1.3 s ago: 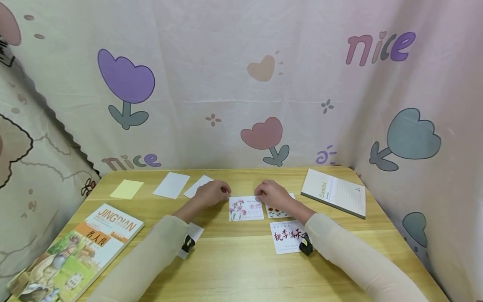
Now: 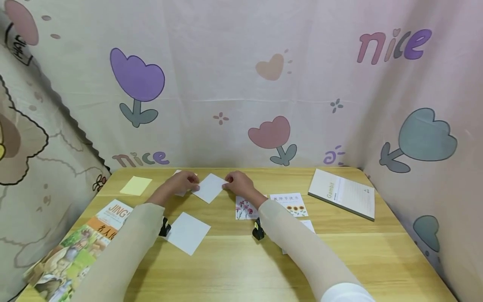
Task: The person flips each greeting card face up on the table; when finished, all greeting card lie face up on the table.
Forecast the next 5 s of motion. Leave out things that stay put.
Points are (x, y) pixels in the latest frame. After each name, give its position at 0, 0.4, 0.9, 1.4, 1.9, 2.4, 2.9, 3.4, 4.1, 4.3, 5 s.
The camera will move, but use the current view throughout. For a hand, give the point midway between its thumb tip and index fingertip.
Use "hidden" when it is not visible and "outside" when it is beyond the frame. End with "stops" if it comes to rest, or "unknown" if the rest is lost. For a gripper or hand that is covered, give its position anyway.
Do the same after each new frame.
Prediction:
plum blossom greeting card: (210, 188) (210, 188) (210, 187) (211, 186) (211, 186) (213, 178) (224, 192) (237, 202) (248, 199) (249, 195) (254, 191)
left hand: (192, 187) (193, 187) (193, 187) (194, 187) (194, 183) (195, 175) (207, 185) (219, 191) (226, 195) (228, 201) (234, 205)
right hand: (218, 185) (218, 184) (218, 184) (219, 184) (220, 181) (222, 177) (235, 193) (248, 209) (261, 205) (263, 202) (266, 193)

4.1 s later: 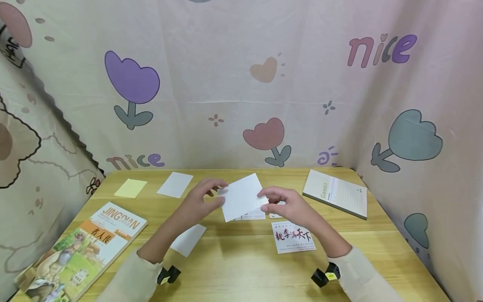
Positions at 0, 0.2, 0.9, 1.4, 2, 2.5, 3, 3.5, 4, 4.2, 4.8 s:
plum blossom greeting card: (243, 197) (244, 194) (249, 190) (248, 192) (246, 197) (246, 199) (246, 201) (246, 209) (245, 224) (247, 238) (249, 240)
left hand: (221, 195) (223, 202) (229, 205) (227, 205) (225, 202) (223, 201) (221, 198) (221, 199) (222, 213) (226, 226) (228, 228)
right hand: (256, 205) (258, 201) (261, 193) (258, 194) (256, 195) (256, 195) (257, 194) (257, 195) (256, 212) (256, 225) (257, 228)

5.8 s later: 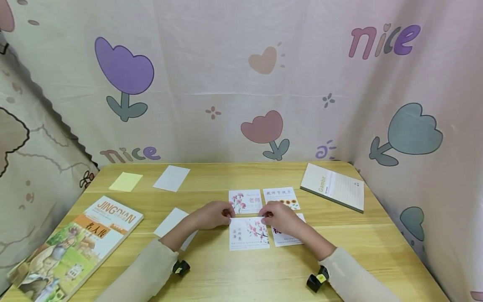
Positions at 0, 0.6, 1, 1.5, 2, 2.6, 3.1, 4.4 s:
left hand: (226, 222) (227, 224) (220, 210) (187, 206) (169, 209) stops
right hand: (256, 221) (256, 221) (255, 216) (215, 220) (193, 224) stops

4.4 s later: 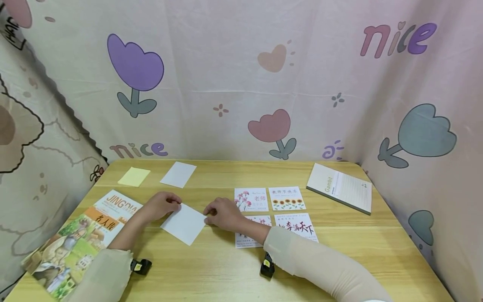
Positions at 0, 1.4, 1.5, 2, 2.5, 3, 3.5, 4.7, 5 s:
pink carnation greeting card: (184, 224) (196, 219) (200, 217) (220, 212) (233, 207) (243, 198) (257, 188) (258, 201) (253, 191)
left hand: (174, 208) (187, 193) (192, 192) (216, 188) (229, 182) (225, 177) (242, 195) (234, 189) (227, 181)
right hand: (198, 221) (211, 213) (215, 213) (231, 211) (243, 207) (252, 199) (259, 185) (259, 185) (265, 183)

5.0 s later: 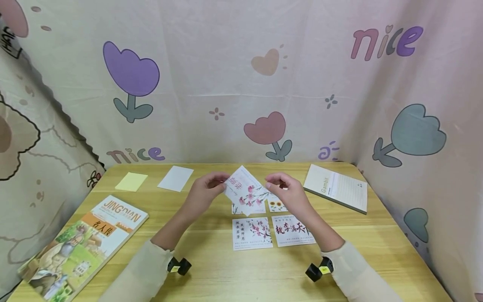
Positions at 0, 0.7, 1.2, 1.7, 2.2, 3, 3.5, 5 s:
pink carnation greeting card: (246, 190) (247, 218) (248, 210) (257, 186) (252, 192) (233, 204) (224, 204) (211, 201)
left hand: (223, 183) (239, 201) (232, 189) (230, 188) (224, 186) (208, 193) (199, 195) (189, 190)
right hand: (261, 184) (248, 206) (256, 197) (271, 178) (262, 179) (242, 191) (235, 191) (219, 188)

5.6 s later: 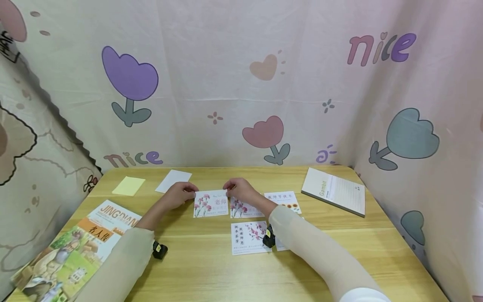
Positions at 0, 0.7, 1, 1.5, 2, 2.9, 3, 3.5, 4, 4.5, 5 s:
left hand: (190, 194) (191, 196) (191, 196) (191, 197) (176, 187) (149, 189) stops
right hand: (219, 192) (219, 195) (219, 195) (219, 197) (208, 188) (179, 181) (178, 182) (175, 186) stops

